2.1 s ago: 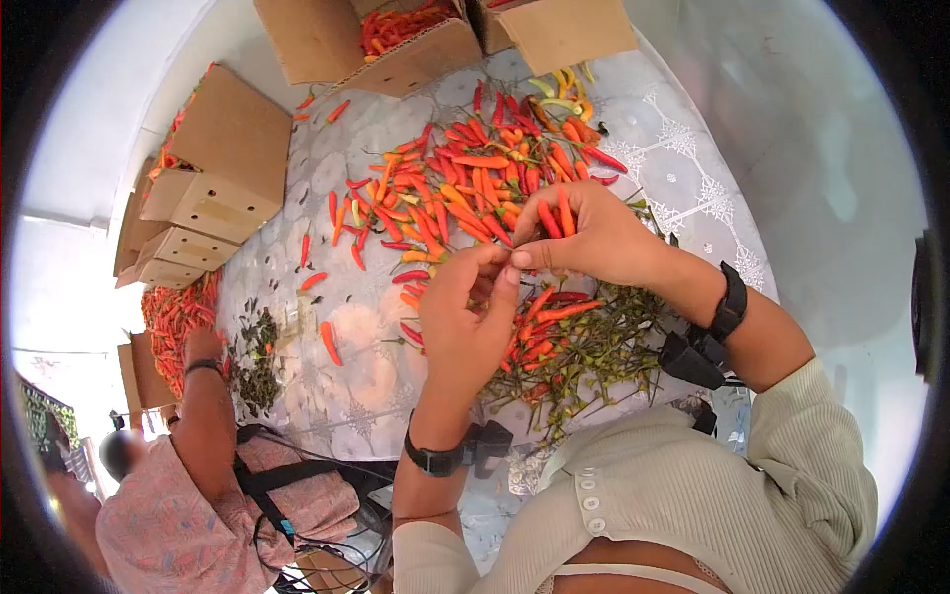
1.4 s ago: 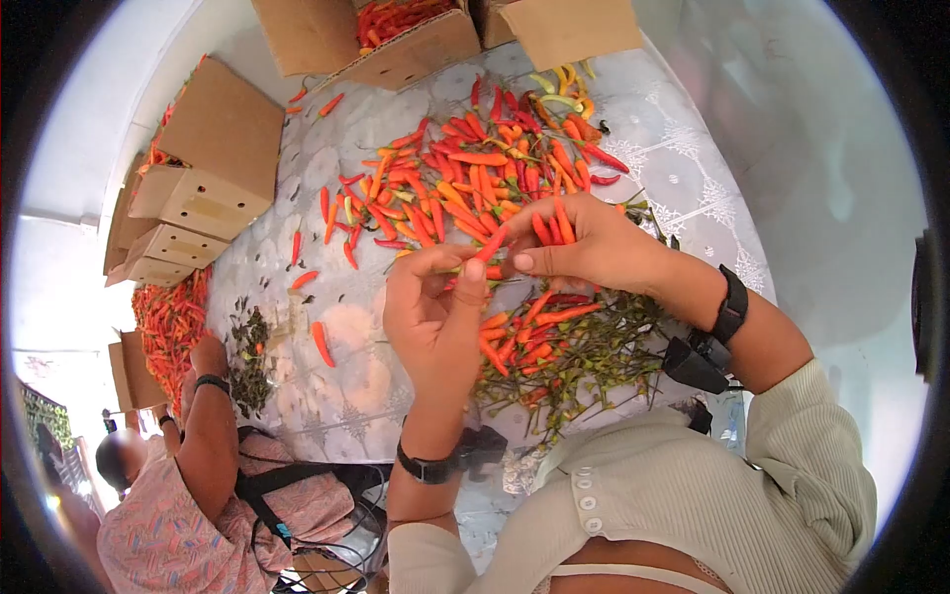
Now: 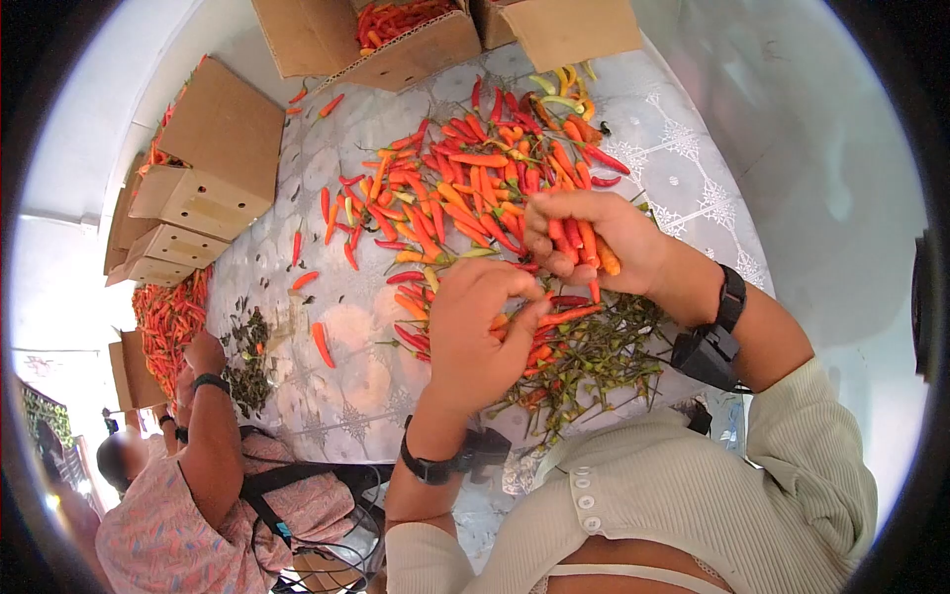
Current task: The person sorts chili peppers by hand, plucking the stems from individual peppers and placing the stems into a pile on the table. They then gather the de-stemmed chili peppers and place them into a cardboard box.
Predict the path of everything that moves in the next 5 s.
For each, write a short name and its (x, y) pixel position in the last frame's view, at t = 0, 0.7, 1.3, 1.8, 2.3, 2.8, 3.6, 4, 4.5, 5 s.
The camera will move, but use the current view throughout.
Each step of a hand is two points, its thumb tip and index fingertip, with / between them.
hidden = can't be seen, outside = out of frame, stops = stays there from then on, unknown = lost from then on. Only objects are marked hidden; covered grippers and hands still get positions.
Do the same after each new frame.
bunch of red and orange chili peppers: (582, 245) (571, 237) (572, 237) (577, 235) (558, 230) (561, 235) (586, 227) (576, 232) (576, 236) (563, 234)
slim orange chili pepper: hidden hidden hidden (515, 258) (532, 245) (541, 231) (565, 194) (553, 202) (549, 209) hidden
left hand: (547, 304)/(529, 296) (531, 335)/(532, 318) (527, 323)/(524, 300) (510, 280)/(498, 267) (513, 271)/(496, 262) (512, 278)/(505, 278) (569, 327)/(558, 307) (439, 250)/(413, 232) (443, 260)/(430, 248) (439, 256)/(414, 227)
right hand: (537, 191)/(544, 226) (533, 208)/(523, 213) (533, 208)/(525, 213) (527, 204)/(536, 222) (513, 268)/(521, 259) (510, 260)/(518, 261) (547, 175)/(545, 199) (539, 197)/(529, 201) (536, 205)/(527, 209) (523, 209)/(520, 219)

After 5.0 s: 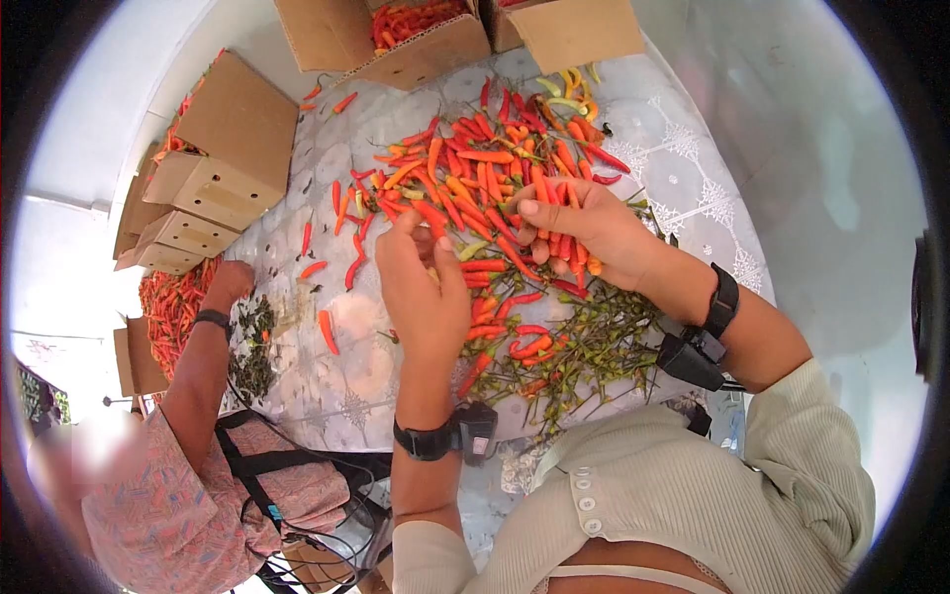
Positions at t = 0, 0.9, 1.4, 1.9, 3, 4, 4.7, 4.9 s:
bunch of red and orange chili peppers: (563, 223) (556, 226) (569, 248) (581, 215) (574, 217) (545, 225) (555, 211) (549, 218)
orange-red chili pepper: (429, 217) (541, 222) (542, 229) (565, 183) (560, 199) hidden hidden hidden
red chili pepper: hidden hidden hidden hidden (491, 276) (508, 225) (523, 208) (524, 215)
left hand: (444, 243)/(422, 216) (515, 272)/(501, 274) (532, 283)/(524, 284) (520, 265)/(509, 238) (483, 282)/(483, 268) (503, 244)/(478, 224) (511, 258)/(508, 257) (515, 263)/(502, 267)
right hand: (525, 198)/(522, 208) (508, 241)/(517, 250) (528, 211)/(531, 248) (549, 180)/(544, 193) (533, 197)/(536, 200) (507, 255)/(512, 244) (512, 233)/(519, 227) (507, 239)/(516, 238)

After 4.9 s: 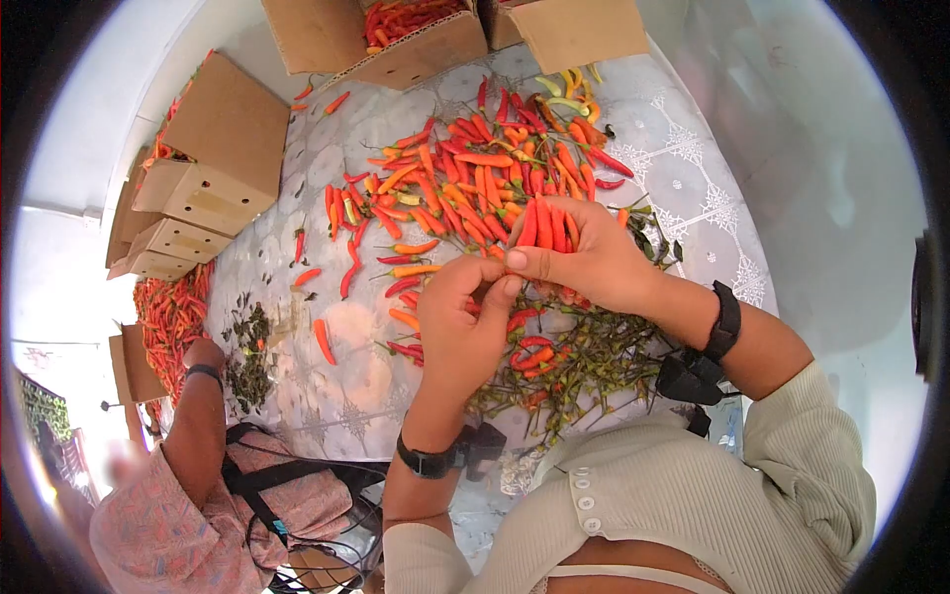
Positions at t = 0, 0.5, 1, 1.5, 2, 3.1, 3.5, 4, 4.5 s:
bunch of red and orange chili peppers: (554, 232) (561, 249) (597, 190) (597, 186) (592, 191) (558, 227) (556, 238) (562, 248) (576, 212)
red chili pepper: hidden hidden hidden hidden (482, 302) (523, 225) (531, 243) (537, 250) hidden
left hand: (517, 276)/(504, 280) (531, 291)/(511, 293) (560, 316)/(547, 313) (523, 283)/(519, 258) (501, 305)/(488, 280) (509, 272)/(493, 262) (519, 282)/(511, 279) (523, 299)/(511, 293) (532, 281)/(508, 247)
right hand: (511, 255)/(519, 252) (522, 238)/(527, 251) (572, 154)/(567, 175) (576, 158)/(570, 154) (567, 166)/(564, 162) (518, 247)/(522, 246) (514, 277)/(527, 267) (525, 265)/(523, 264) (534, 204)/(543, 213)

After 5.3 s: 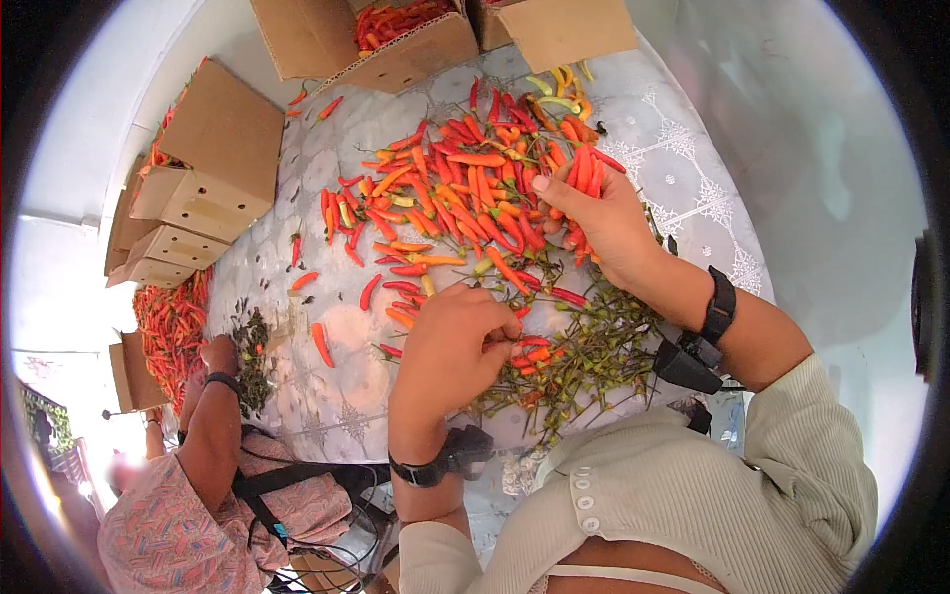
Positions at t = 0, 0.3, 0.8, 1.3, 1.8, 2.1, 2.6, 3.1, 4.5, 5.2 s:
bunch of red and orange chili peppers: (583, 187) (583, 186) (543, 239) (557, 217) (540, 249) (569, 206) (556, 222) (555, 225) (569, 193) (567, 198)
long red chili pepper: hidden hidden (497, 330) (505, 337) (502, 285) (540, 250) (513, 245) (522, 223) (558, 175) (553, 182)
left hand: (514, 350)/(510, 331) (511, 317)/(504, 303) (495, 281)/(485, 271) (489, 278)/(474, 242) (448, 259)/(432, 241) (472, 262)/(449, 245) (447, 256)/(431, 252) (515, 274)/(498, 268) (528, 344)/(509, 308) (526, 366)/(519, 346)
right hand: (539, 178)/(551, 190) (536, 185)/(550, 195) (505, 267)/(494, 259) (514, 236)/(525, 234) (503, 289)/(503, 272) (528, 217)/(523, 210) (519, 256)/(504, 238) (515, 254)/(511, 241) (537, 198)/(543, 189) (531, 206)/(539, 193)

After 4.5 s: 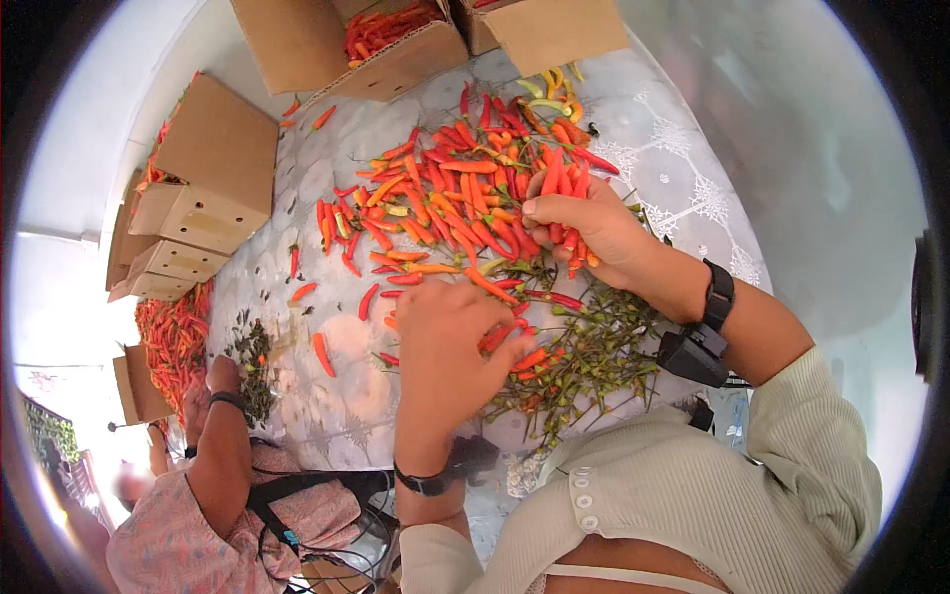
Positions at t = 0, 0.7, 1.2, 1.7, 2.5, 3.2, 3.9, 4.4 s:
bunch of red and orange chili peppers: (561, 199) (559, 204) (579, 188) (554, 233) (534, 247) (553, 226) (538, 243) (547, 259)
orange chili pepper: (530, 359) (540, 357) (516, 284) (507, 260) (495, 285) (458, 257) (518, 256) (527, 249)
left hand: (524, 351)/(505, 315) (524, 372)/(515, 352) (505, 315)/(490, 307) (515, 299)/(500, 290) (503, 289)/(486, 270) (426, 268)/(420, 265) (502, 290)/(488, 289) (514, 302)/(498, 307)
right hand: (528, 205)/(534, 195) (523, 214)/(531, 199) (540, 186)/(549, 189) (524, 245)/(508, 241) (508, 297)/(518, 283) (512, 238)/(503, 233) (501, 283)/(503, 270) (505, 280)/(516, 288)

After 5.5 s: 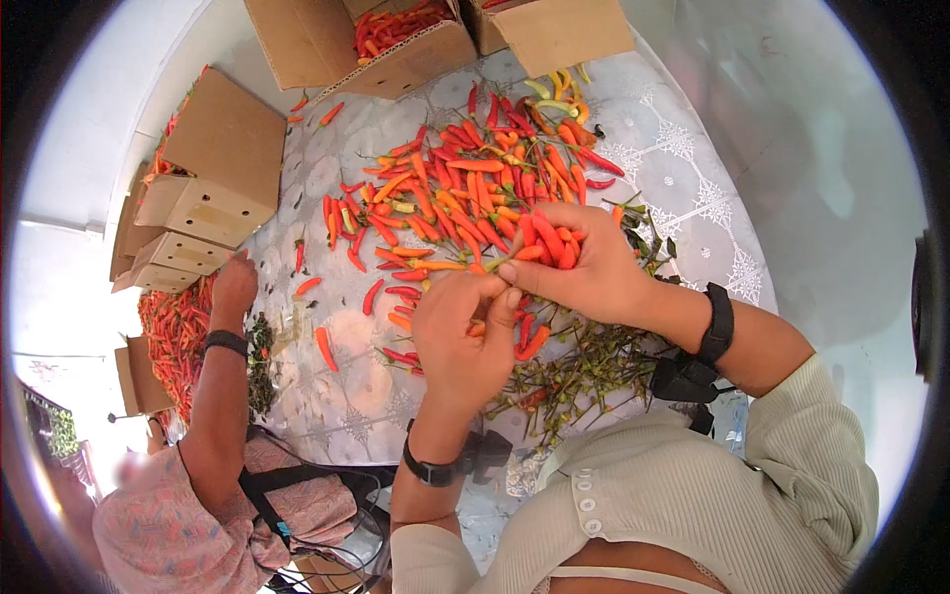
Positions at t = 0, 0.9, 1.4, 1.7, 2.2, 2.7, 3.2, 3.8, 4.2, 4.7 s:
bunch of red and orange chili peppers: (549, 242) (572, 193) (566, 193) (562, 199) (567, 199) (534, 263) (539, 242) (538, 249) (544, 255) (541, 242)
short orange chili pepper: (534, 342) (539, 333) (532, 327) (503, 265) (475, 260) (490, 271) (500, 250) (508, 252) (514, 259) (511, 247)
left hand: (511, 290)/(498, 293) (537, 368)/(525, 346) (528, 344)/(513, 330) (500, 287)/(486, 276) (472, 276)/(456, 252) (494, 283)/(467, 259) (509, 283)/(492, 269) (521, 297)/(504, 298) (531, 306)/(507, 310) (512, 293)/(500, 299)
right hand: (511, 272)/(524, 256) (533, 203)/(544, 201) (527, 203)/(545, 201) (522, 216)/(541, 215) (523, 217)/(537, 208) (506, 304)/(509, 288) (508, 271)/(502, 262) (505, 279)/(511, 274) (512, 273)/(519, 284) (504, 271)/(507, 266)

